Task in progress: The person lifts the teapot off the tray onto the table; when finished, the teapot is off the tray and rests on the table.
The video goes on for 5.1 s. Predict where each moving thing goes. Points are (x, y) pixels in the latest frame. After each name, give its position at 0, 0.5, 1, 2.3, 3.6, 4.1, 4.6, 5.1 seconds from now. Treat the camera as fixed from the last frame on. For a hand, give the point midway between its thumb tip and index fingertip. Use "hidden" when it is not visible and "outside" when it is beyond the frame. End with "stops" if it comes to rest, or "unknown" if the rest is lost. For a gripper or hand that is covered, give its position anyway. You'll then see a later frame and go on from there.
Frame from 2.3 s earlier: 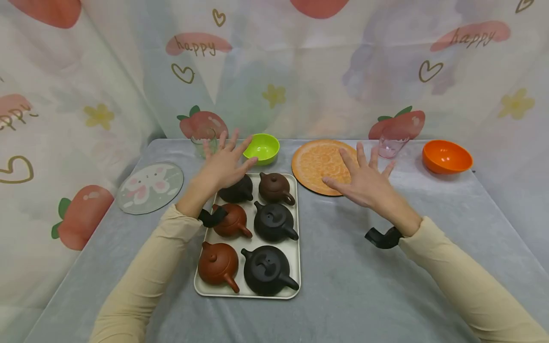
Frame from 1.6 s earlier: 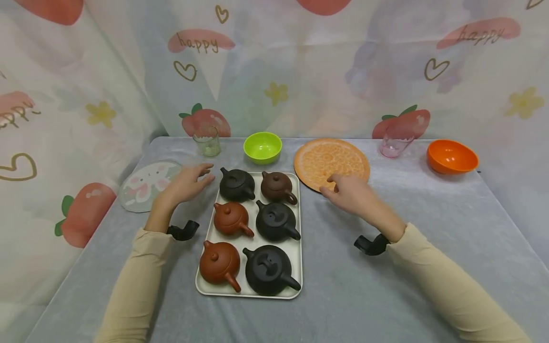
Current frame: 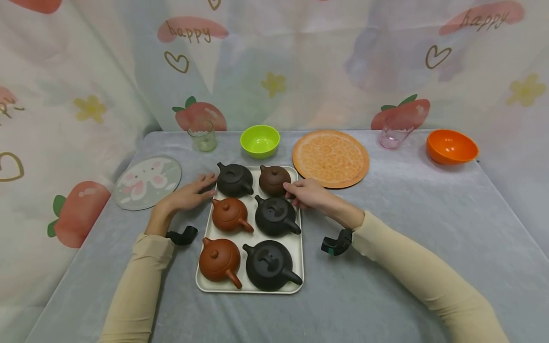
dark brown clay teapot: (274, 180) (276, 180) (279, 180) (327, 196) (376, 196) stops
right hand: (287, 193) (290, 193) (295, 194) (347, 215) (395, 214) (398, 213) (404, 207) (376, 204)

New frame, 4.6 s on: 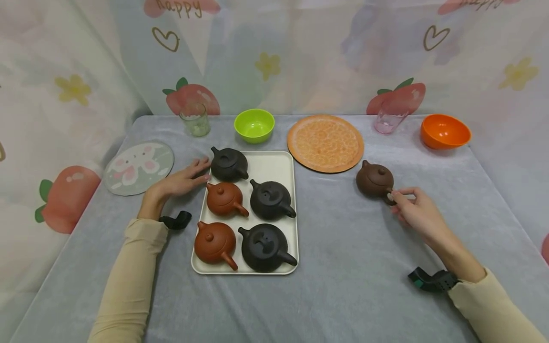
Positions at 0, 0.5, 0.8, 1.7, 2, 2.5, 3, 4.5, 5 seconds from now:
medium black teapot: (270, 200) (270, 200) (270, 200) (270, 199) (270, 199) (270, 200) (275, 200) (322, 212) (342, 214)
right hand: (397, 192) (371, 188) (325, 201) (285, 215) (286, 215) (287, 215) (294, 216) (344, 234) (365, 237)

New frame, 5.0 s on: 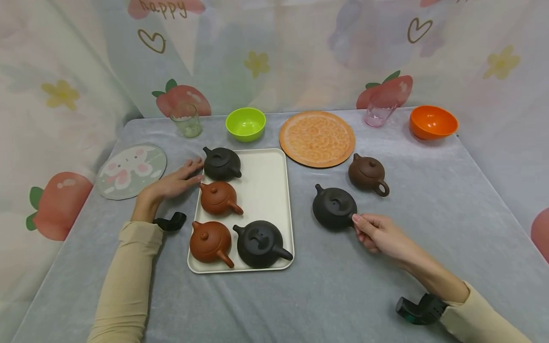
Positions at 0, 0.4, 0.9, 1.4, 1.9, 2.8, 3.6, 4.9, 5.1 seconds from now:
medium black teapot: (335, 208) (352, 211) (368, 216) (379, 220) stops
right hand: (358, 229) (376, 233) (394, 237) (406, 243) (407, 239) (376, 228) (301, 243) (280, 260) (281, 260)

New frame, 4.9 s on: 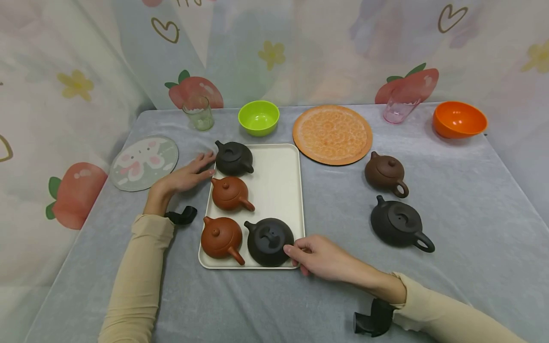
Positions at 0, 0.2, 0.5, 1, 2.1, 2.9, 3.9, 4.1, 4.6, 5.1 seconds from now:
large black teapot: (270, 242) (270, 241) (271, 240) (277, 240) (309, 260) (351, 273) (410, 284) stops
right hand: (291, 261) (292, 261) (293, 261) (300, 262) (343, 285) (390, 303) (457, 315) (455, 314) (451, 281) (369, 245)

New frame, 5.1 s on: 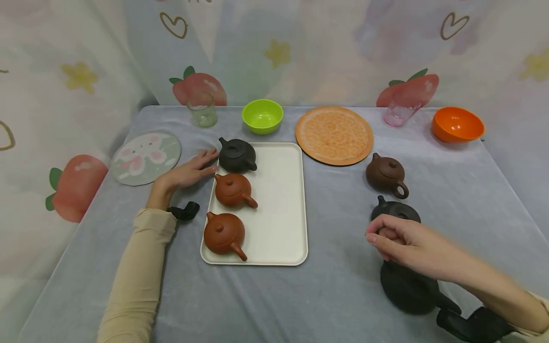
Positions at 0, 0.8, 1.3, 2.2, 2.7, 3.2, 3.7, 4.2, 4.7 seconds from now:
small black teapot: (237, 155) (237, 155) (237, 155) (236, 156) (238, 154) (244, 157) (254, 160) (266, 163) (279, 163)
right hand: (372, 242) (281, 188) (259, 164) (248, 166) (249, 165) (259, 168) (268, 172) (282, 175) (297, 176)

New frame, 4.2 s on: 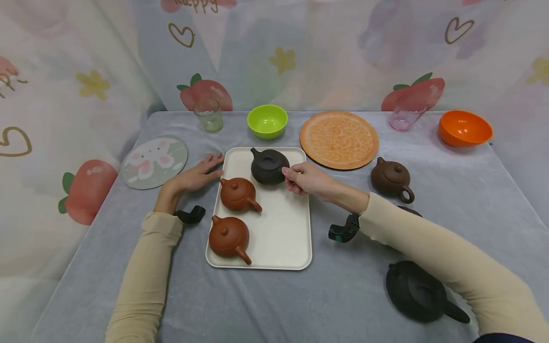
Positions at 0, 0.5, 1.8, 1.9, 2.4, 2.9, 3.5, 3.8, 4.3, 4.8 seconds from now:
small black teapot: (269, 167) (283, 167) (320, 169) (321, 169) (328, 176) stops
right hand: (286, 179) (300, 180) (340, 182) (342, 183) (350, 189) (349, 192) (349, 189) (347, 183) (316, 193) (285, 201)

